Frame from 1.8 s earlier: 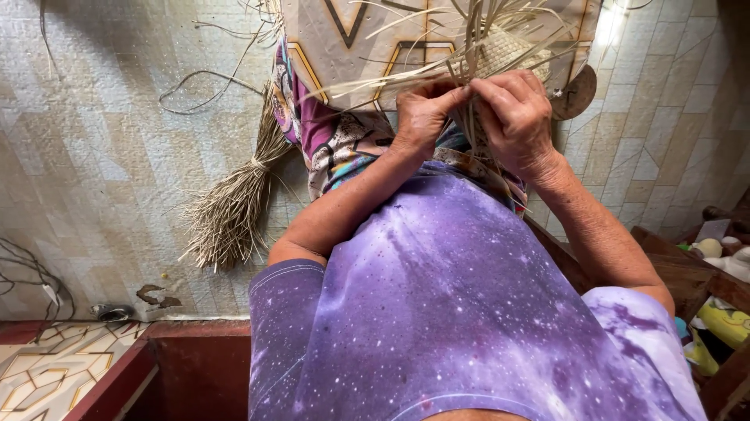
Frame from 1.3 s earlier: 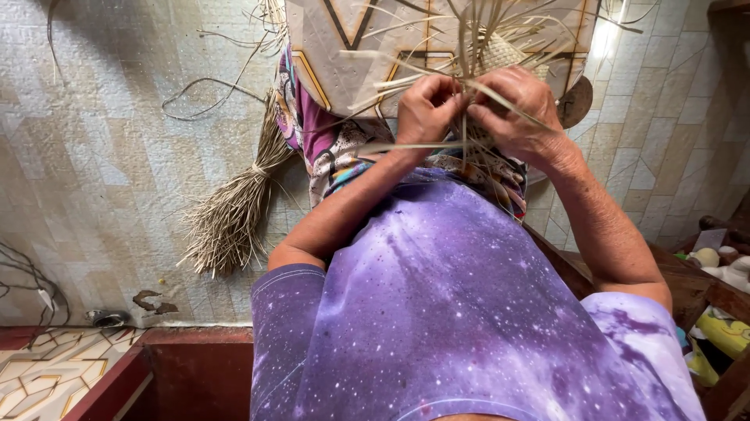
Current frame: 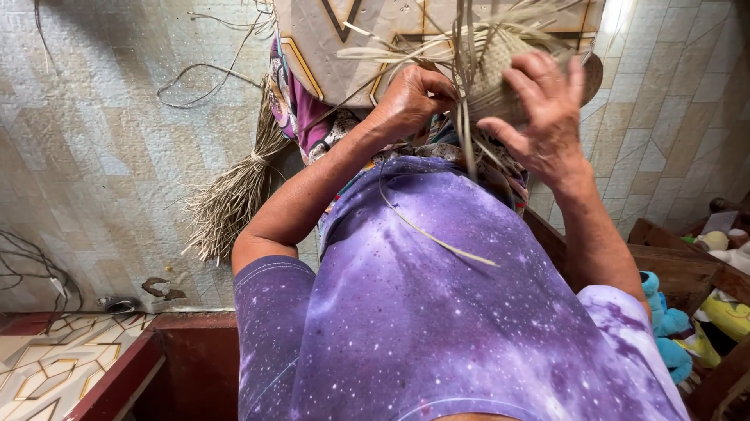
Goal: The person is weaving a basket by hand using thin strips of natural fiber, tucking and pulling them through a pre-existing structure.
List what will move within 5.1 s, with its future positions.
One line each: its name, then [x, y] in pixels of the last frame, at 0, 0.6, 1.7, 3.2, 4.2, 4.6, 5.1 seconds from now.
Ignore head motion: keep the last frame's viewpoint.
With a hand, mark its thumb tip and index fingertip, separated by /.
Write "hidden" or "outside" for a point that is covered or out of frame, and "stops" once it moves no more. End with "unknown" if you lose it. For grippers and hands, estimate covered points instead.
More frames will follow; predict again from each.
partly woven straw basket: [499, 70] [511, 68] [516, 75] [515, 74] [513, 70] [508, 74] [506, 71]
right hand: [480, 113]/[512, 74] [481, 94]/[476, 79] [479, 125]/[475, 118] [561, 56]/[568, 69] [478, 100]/[475, 102] [465, 73]/[465, 77] [476, 76]/[472, 75]

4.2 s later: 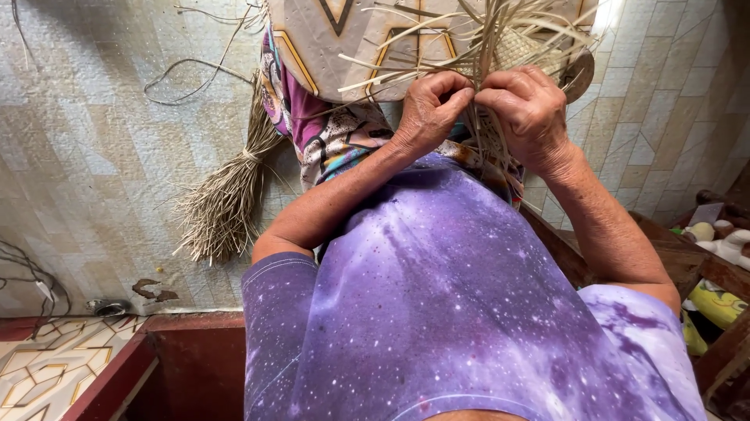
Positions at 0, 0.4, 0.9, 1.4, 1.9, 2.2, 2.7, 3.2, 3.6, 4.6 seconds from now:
partly woven straw basket: [513, 63] [508, 67] [506, 65] [506, 67] [513, 68] [510, 69] [505, 81] [507, 78] [507, 75] [506, 59]
left hand: [470, 91]/[470, 98] [467, 97]/[463, 99] [466, 91]/[471, 85] [469, 89]/[470, 85] [468, 90]/[460, 100] [470, 92]/[462, 101] [468, 105]/[459, 111] [466, 105]/[464, 112] [472, 99]/[461, 108] [460, 83]/[460, 85]
right hand: [479, 94]/[476, 96] [466, 66]/[465, 70] [476, 69]/[471, 69] [470, 69]/[475, 76] [483, 100]/[477, 95] [474, 104]/[475, 102] [475, 63]/[487, 70] [468, 96]/[477, 91] [468, 120]/[471, 112] [459, 94]/[474, 94]

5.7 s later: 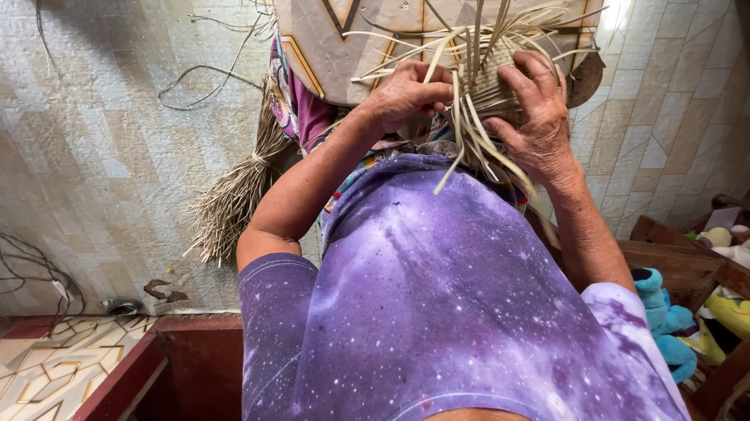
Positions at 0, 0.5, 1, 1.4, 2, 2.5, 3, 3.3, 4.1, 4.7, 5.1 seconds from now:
partly woven straw basket: [498, 77] [501, 79] [494, 80] [509, 75] [514, 72] [507, 81] [506, 86] [507, 85] [508, 89] stops
left hand: [458, 94]/[456, 96] [469, 82]/[454, 96] [457, 107]/[446, 113] [475, 105]/[477, 107] [475, 111]/[478, 105] [474, 108]/[474, 110] [460, 119]/[463, 124] [470, 105]/[470, 113] [464, 111]/[475, 115] [459, 106]/[477, 92] [468, 110]/[475, 105]
right hand: [484, 116]/[504, 69] [487, 119]/[502, 72] [487, 111]/[504, 74] [505, 96]/[508, 96] [490, 119]/[494, 94] [497, 84]/[486, 90] [476, 73]/[484, 89] [527, 18]/[494, 11] [473, 99]/[470, 92] [474, 69]/[479, 66] unknown

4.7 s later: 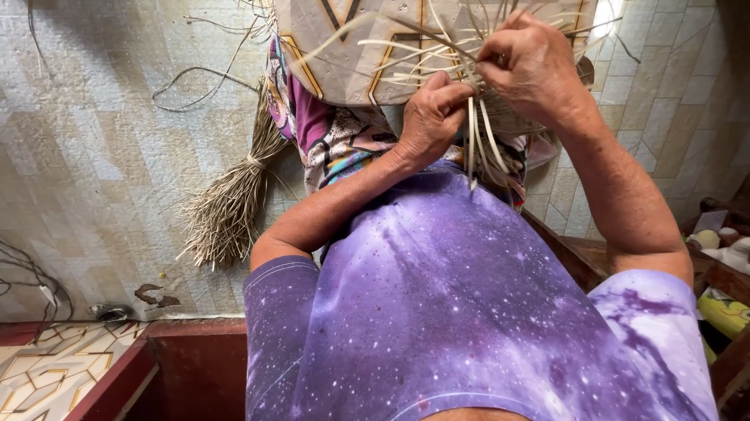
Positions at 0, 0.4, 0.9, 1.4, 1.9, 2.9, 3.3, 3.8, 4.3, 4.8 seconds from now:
partly woven straw basket: [509, 89] [511, 90] [528, 81] [523, 84] [521, 91] [522, 92] [515, 96] [519, 91] stops
left hand: [460, 106]/[478, 93] [469, 110]/[476, 105] [478, 114]/[478, 115] [476, 111]/[479, 114] [471, 120]/[479, 121] [487, 116]/[475, 116] [477, 113]/[468, 115] [484, 115]/[471, 116] [479, 115]/[474, 118] [477, 112]/[475, 113]

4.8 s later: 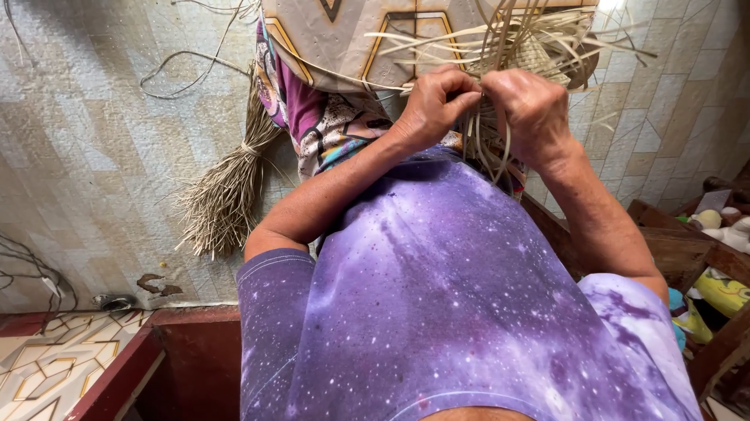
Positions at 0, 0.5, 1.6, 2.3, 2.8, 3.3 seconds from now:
right hand: [484, 83]/[485, 87] [490, 77]/[485, 75] [487, 107]/[486, 97] [504, 74]/[501, 77] [473, 87]/[481, 86] [479, 126]/[477, 130]

